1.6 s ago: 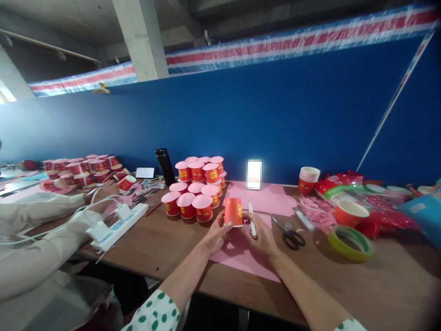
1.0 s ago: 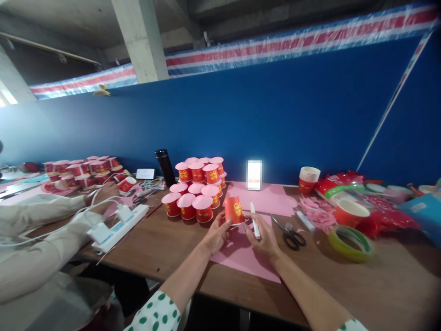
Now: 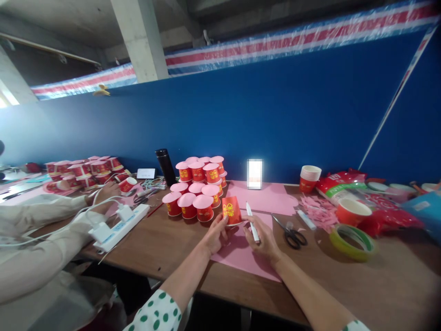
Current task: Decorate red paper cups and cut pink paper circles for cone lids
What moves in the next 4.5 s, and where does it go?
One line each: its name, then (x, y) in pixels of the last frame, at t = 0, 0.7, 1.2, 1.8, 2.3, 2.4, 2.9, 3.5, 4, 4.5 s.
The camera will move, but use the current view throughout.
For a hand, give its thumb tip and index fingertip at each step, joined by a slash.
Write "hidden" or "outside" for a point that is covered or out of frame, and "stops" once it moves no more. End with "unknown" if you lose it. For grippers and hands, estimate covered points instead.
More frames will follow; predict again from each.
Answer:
red paper cup with gold print: (232, 211) (220, 208) (214, 210) (233, 208) (228, 205) (232, 205) (241, 202) (239, 207) stops
left hand: (228, 216)/(231, 212) (211, 212)/(228, 212) (212, 214)/(226, 211) (222, 208)/(235, 217) (223, 207)/(225, 207) (228, 206)/(228, 204) (238, 203)/(234, 200) (235, 208)/(233, 205) stops
right hand: (247, 229)/(242, 217) (252, 223)/(247, 215) (251, 223)/(247, 215) (252, 223)/(248, 214) (253, 228)/(247, 218) (256, 228)/(248, 218) (259, 230)/(251, 217) (255, 225)/(252, 216) stops

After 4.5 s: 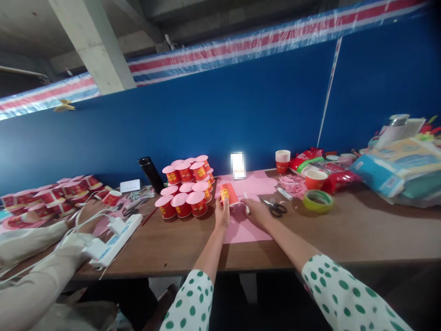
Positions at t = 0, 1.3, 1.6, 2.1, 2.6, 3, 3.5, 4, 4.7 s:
white glue pen: (247, 204) (247, 202) (254, 195) (246, 200) (246, 201) (245, 201) (245, 202) (248, 199) (248, 199)
left hand: (227, 197)/(224, 195) (229, 197)/(226, 196) (226, 197)/(227, 196) (236, 201)/(229, 195) (238, 203)/(228, 195) (237, 203)/(225, 196) (239, 203)/(225, 195) (239, 205)/(224, 196) (229, 200)/(222, 196)
right hand: (246, 208)/(241, 202) (247, 207)/(241, 199) (250, 195)/(245, 188) (243, 203)/(237, 195) (245, 203)/(237, 196) (245, 205)/(237, 197) (244, 204)/(237, 196) (245, 200)/(241, 193) (246, 200)/(241, 193)

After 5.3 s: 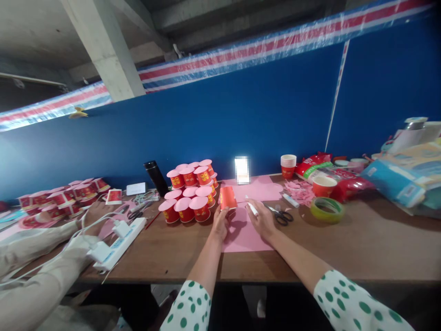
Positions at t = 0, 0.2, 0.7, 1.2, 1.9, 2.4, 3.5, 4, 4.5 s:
left hand: (229, 205)/(228, 202) (231, 205)/(228, 202) (237, 209)/(229, 201) stops
right hand: (249, 207)/(244, 199) (249, 207)/(244, 200) (247, 209)/(243, 206) (245, 210)/(242, 207) (245, 211)/(241, 207) (244, 211)/(241, 207) (249, 206)/(246, 203) stops

